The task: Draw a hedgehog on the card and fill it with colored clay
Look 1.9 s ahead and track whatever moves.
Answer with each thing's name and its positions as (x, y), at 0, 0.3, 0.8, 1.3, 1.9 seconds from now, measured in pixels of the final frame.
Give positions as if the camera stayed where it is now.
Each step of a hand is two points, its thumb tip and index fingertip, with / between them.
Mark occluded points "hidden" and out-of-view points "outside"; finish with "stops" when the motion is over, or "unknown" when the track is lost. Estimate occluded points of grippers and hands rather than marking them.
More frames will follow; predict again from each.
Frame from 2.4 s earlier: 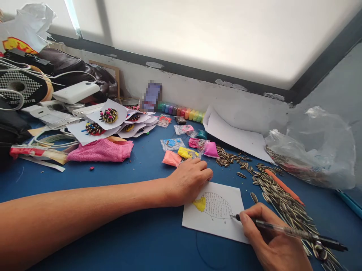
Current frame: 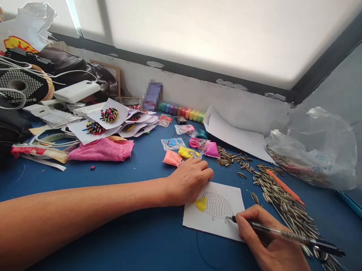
black pen: (284, 235) (286, 236) (284, 237) (303, 221) (279, 220)
right hand: (237, 216)/(238, 230) (237, 216)/(240, 231) (236, 217)/(237, 230) (257, 211)/(263, 235) (257, 217)/(273, 244)

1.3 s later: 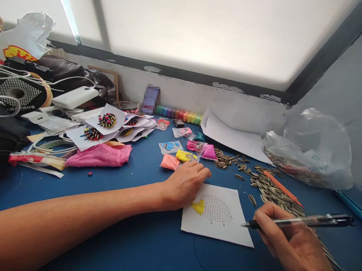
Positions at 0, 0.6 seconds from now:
black pen: (298, 222) (275, 222)
right hand: (253, 213)/(260, 237) (254, 220)/(270, 247)

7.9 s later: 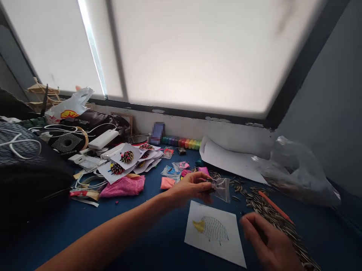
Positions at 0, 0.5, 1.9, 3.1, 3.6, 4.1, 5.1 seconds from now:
small clear bag of black clay: (218, 188) (219, 218) (218, 219) (218, 215) (219, 213) (218, 212) (219, 216)
left hand: (216, 187)/(212, 183) (223, 208)/(213, 204) (223, 212)/(216, 205) (221, 213)/(213, 209) (221, 211)/(216, 217) (224, 211)/(215, 217) (228, 217)/(219, 228)

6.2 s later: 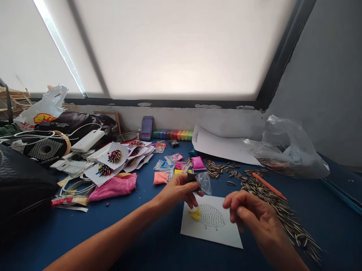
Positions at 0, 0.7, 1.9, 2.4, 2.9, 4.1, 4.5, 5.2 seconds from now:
white card with hedgehog drawing: (210, 221) (210, 219) (211, 219) (213, 216) (219, 213) stops
small clear bag of black clay: (199, 181) (191, 177) (195, 177) (197, 183) (202, 182) stops
tiny piece of black clay: (225, 205) (218, 208) (225, 199) (221, 204) (219, 203) (207, 207) stops
left hand: (203, 183)/(198, 187) (187, 175)/(194, 173) (193, 187)/(196, 172) (191, 192)/(200, 183) (197, 192)/(204, 181) stops
right hand: (233, 203)/(230, 212) (217, 202)/(216, 212) (221, 199)/(229, 217) (219, 202)/(223, 215) (218, 202)/(217, 210) (210, 207)/(206, 208) (209, 207)/(206, 210) (220, 214)/(207, 206)

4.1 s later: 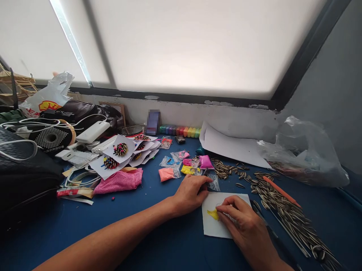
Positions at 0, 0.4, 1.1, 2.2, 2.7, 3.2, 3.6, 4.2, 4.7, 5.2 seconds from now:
small clear bag of black clay: (210, 183) (210, 183) (210, 183) (210, 173) (228, 192) (228, 192) (228, 198) (228, 195) (228, 200) (228, 200)
left hand: (205, 193)/(213, 183) (205, 193)/(213, 184) (204, 192)/(213, 184) (208, 180)/(212, 178) (224, 195)/(227, 172) (230, 185)/(223, 196) (236, 199)/(229, 202) (232, 209)/(228, 205) (234, 210)/(229, 211) (226, 210)/(227, 208)
right hand: (220, 210)/(215, 211) (219, 210)/(215, 212) (231, 218)/(216, 209) (233, 212)/(221, 205) (240, 198)/(234, 200) (245, 195)/(236, 207) (238, 200)/(241, 210) (240, 202)/(229, 200) (232, 207)/(227, 212) (231, 207)/(223, 205)

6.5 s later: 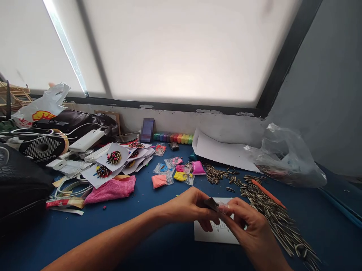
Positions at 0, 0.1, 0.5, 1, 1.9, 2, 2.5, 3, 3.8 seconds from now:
small clear bag of black clay: (217, 205) (216, 204) (214, 201) (216, 196) (196, 177) (202, 182) (192, 161) (187, 162) (187, 162)
tiny piece of black clay: hidden hidden hidden (226, 206) (221, 210) (223, 210) (218, 210) (224, 205) (221, 209)
left hand: (225, 218)/(222, 222) (226, 214)/(221, 221) (228, 210)/(221, 218) (225, 198)/(216, 209) (199, 173)/(192, 177) (204, 176)/(197, 179) (189, 164)/(184, 154) (200, 189)/(206, 190) (227, 208)/(224, 222)
right hand: (217, 212)/(213, 212) (218, 212)/(212, 210) (218, 212)/(213, 210) (229, 208)/(227, 207) (222, 207)/(219, 214) (222, 206)/(222, 217) (220, 208)/(214, 206) (224, 204)/(219, 204) (221, 211)/(219, 210)

